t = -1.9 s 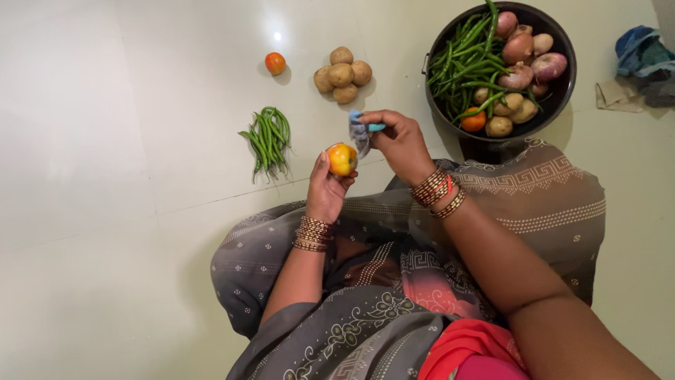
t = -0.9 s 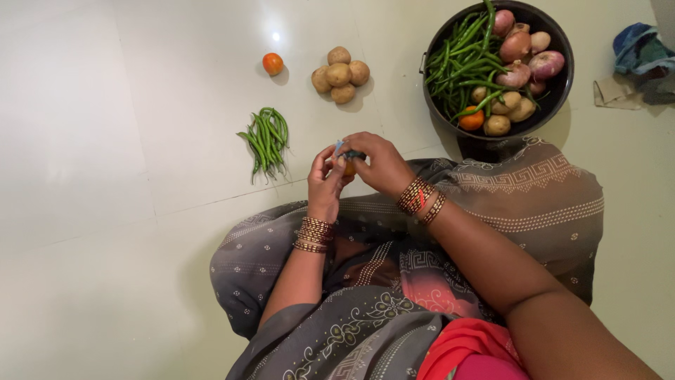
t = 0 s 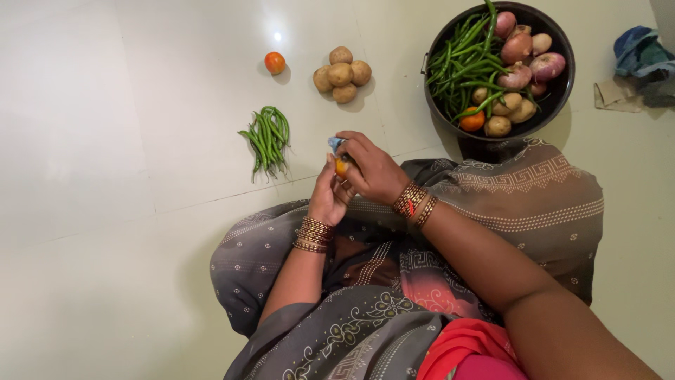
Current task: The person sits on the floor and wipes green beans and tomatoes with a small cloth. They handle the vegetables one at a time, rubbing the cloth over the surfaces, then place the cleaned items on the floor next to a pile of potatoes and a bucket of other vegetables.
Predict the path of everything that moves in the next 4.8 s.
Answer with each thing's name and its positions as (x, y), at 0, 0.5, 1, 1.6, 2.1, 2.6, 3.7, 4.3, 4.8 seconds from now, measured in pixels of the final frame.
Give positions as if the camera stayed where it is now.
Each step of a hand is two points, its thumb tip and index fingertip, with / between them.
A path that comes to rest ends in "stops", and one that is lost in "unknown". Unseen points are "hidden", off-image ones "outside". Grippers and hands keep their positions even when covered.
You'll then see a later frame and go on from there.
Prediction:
yellow-orange tomato: (344, 166) (337, 167) (342, 160) (340, 163) (334, 156) (343, 159) (334, 160) (339, 157) (342, 159)
small blue-grey cloth: (337, 146) (329, 157) (339, 145) (331, 149) (338, 142) (348, 143) (333, 147) (351, 145) (346, 146)
left hand: (326, 159)/(345, 159) (318, 157)/(338, 154) (325, 156)/(341, 148) (326, 157)/(331, 141) (325, 157)/(329, 144) (330, 160)/(341, 145) (319, 156)/(334, 147) (322, 157)/(336, 147) (331, 156)/(347, 149)
right hand: (349, 166)/(344, 153) (343, 173)/(329, 152) (354, 155)/(341, 140) (352, 166)/(336, 152) (353, 158)/(337, 143) (360, 149)/(345, 137) (349, 169)/(334, 152) (353, 149)/(345, 136) (353, 149)/(344, 136)

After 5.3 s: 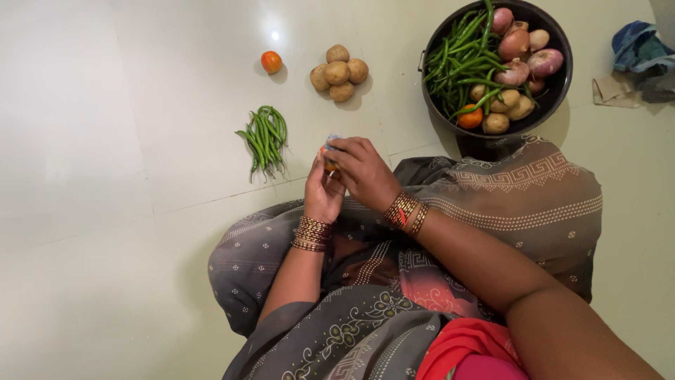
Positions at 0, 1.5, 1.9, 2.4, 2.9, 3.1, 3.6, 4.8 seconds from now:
yellow-orange tomato: (331, 161) (328, 152) (348, 158) (334, 155) (331, 153) (332, 154) (337, 152) (338, 156)
small blue-grey cloth: (332, 144) (333, 140) (348, 138) (337, 137) (337, 140) stops
left hand: (317, 157)/(330, 145) (327, 156)/(325, 143) (343, 162)/(341, 141) (336, 164)/(332, 141) (336, 165)/(330, 136) (336, 163)/(331, 138) (333, 159)/(334, 138) (323, 156)/(337, 140)
right hand: (342, 168)/(329, 149) (341, 164)/(331, 148) (356, 138)/(347, 134) (346, 160)/(334, 143) (343, 160)/(333, 143) (341, 164)/(331, 149) (345, 152)/(338, 136) (346, 151)/(338, 134)

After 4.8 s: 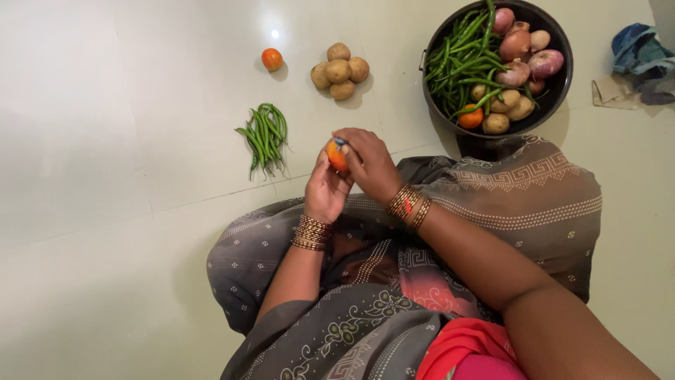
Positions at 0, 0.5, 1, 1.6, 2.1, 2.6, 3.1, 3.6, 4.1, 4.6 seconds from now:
yellow-orange tomato: (337, 155) (334, 157) (331, 160) (336, 162) (322, 156) (333, 159) (333, 163) (328, 156) (344, 159) (325, 154)
small blue-grey cloth: (340, 141) (325, 144) (336, 144) (337, 144) (328, 149) (338, 143) (331, 149) (332, 142) (344, 137) (330, 142)
left hand: (323, 154)/(337, 139) (305, 157)/(329, 146) (309, 150)/(340, 146) (316, 151)/(345, 152) (304, 149)/(329, 139) (313, 154)/(339, 153) (313, 149)/(341, 148) (314, 154)/(330, 144) (329, 156)/(344, 148) (316, 157)/(331, 149)
right hand: (346, 150)/(337, 132) (332, 179)/(318, 153) (343, 153)/(334, 134) (344, 152)/(333, 136) (335, 171)/(322, 148) (346, 149)/(337, 135) (341, 165)/(329, 141) (342, 170)/(329, 143) (351, 142)/(342, 129) (332, 175)/(325, 143)

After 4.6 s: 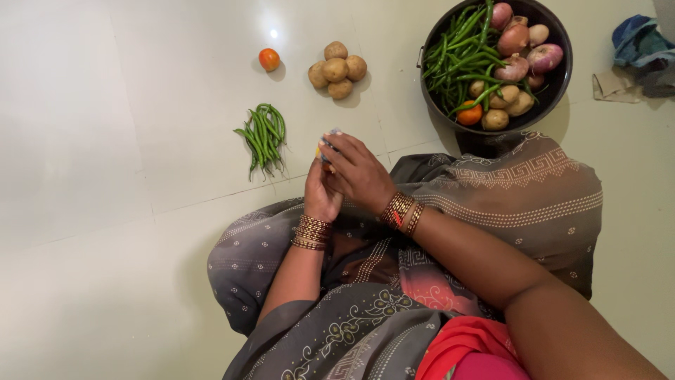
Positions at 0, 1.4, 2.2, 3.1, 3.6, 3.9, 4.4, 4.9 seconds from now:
yellow-orange tomato: (325, 154) (327, 153) (328, 153) (326, 153) (343, 157) (324, 149) (342, 155) (338, 157)
small blue-grey cloth: (329, 142) (329, 147) (329, 147) (330, 147) (343, 139) (330, 149) (344, 138) (334, 150)
left hand: (315, 157)/(330, 150) (318, 154)/(327, 143) (322, 152)/(329, 142) (327, 157)/(325, 141) (340, 160)/(338, 142) (327, 156)/(324, 139) (339, 158)/(337, 143) (342, 157)/(338, 137)
right hand: (332, 175)/(324, 143) (340, 161)/(327, 137) (341, 160)/(329, 138) (340, 164)/(327, 143) (351, 141)/(341, 132) (338, 162)/(328, 139) (351, 140)/(342, 134) (343, 156)/(334, 141)

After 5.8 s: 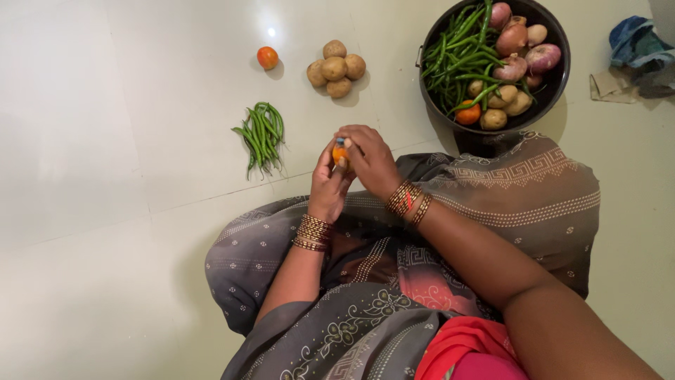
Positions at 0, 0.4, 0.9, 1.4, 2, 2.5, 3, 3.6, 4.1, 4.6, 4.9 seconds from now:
left hand: (343, 159)/(341, 139) (328, 155)/(330, 140) (340, 159)/(342, 145) (332, 155)/(331, 137) (328, 154)/(332, 143) (336, 156)/(337, 141) (336, 154)/(340, 138) (328, 153)/(332, 141) (336, 156)/(341, 141) stops
right hand: (348, 144)/(340, 135) (341, 155)/(335, 135) (351, 138)/(342, 134) (342, 157)/(330, 138) (343, 158)/(333, 137) (349, 140)/(340, 135) (346, 153)/(334, 137) (340, 159)/(331, 138) (351, 140)/(341, 132) (351, 151)/(337, 139) (354, 139)/(342, 135)

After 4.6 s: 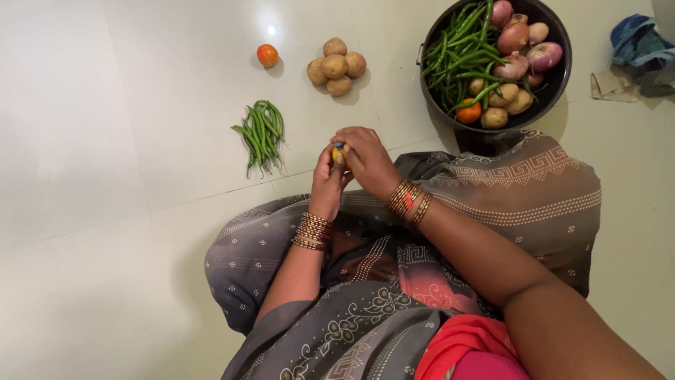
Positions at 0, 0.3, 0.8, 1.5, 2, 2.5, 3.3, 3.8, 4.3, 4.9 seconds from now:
left hand: (339, 155)/(343, 141) (338, 156)/(340, 143) (340, 155)/(341, 141) (333, 153)/(333, 142) (332, 154)/(334, 141) (343, 159)/(342, 142) (342, 159)/(343, 142) (331, 152)/(331, 135) (331, 153)/(335, 140) (344, 158)/(341, 140)
right hand: (351, 150)/(337, 138) (354, 138)/(342, 134) (346, 151)/(335, 140) (341, 154)/(331, 141) (350, 140)/(342, 129) (354, 137)/(345, 134) (355, 136)/(346, 134) (341, 154)/(331, 138) (350, 141)/(342, 130) (353, 138)/(343, 134)

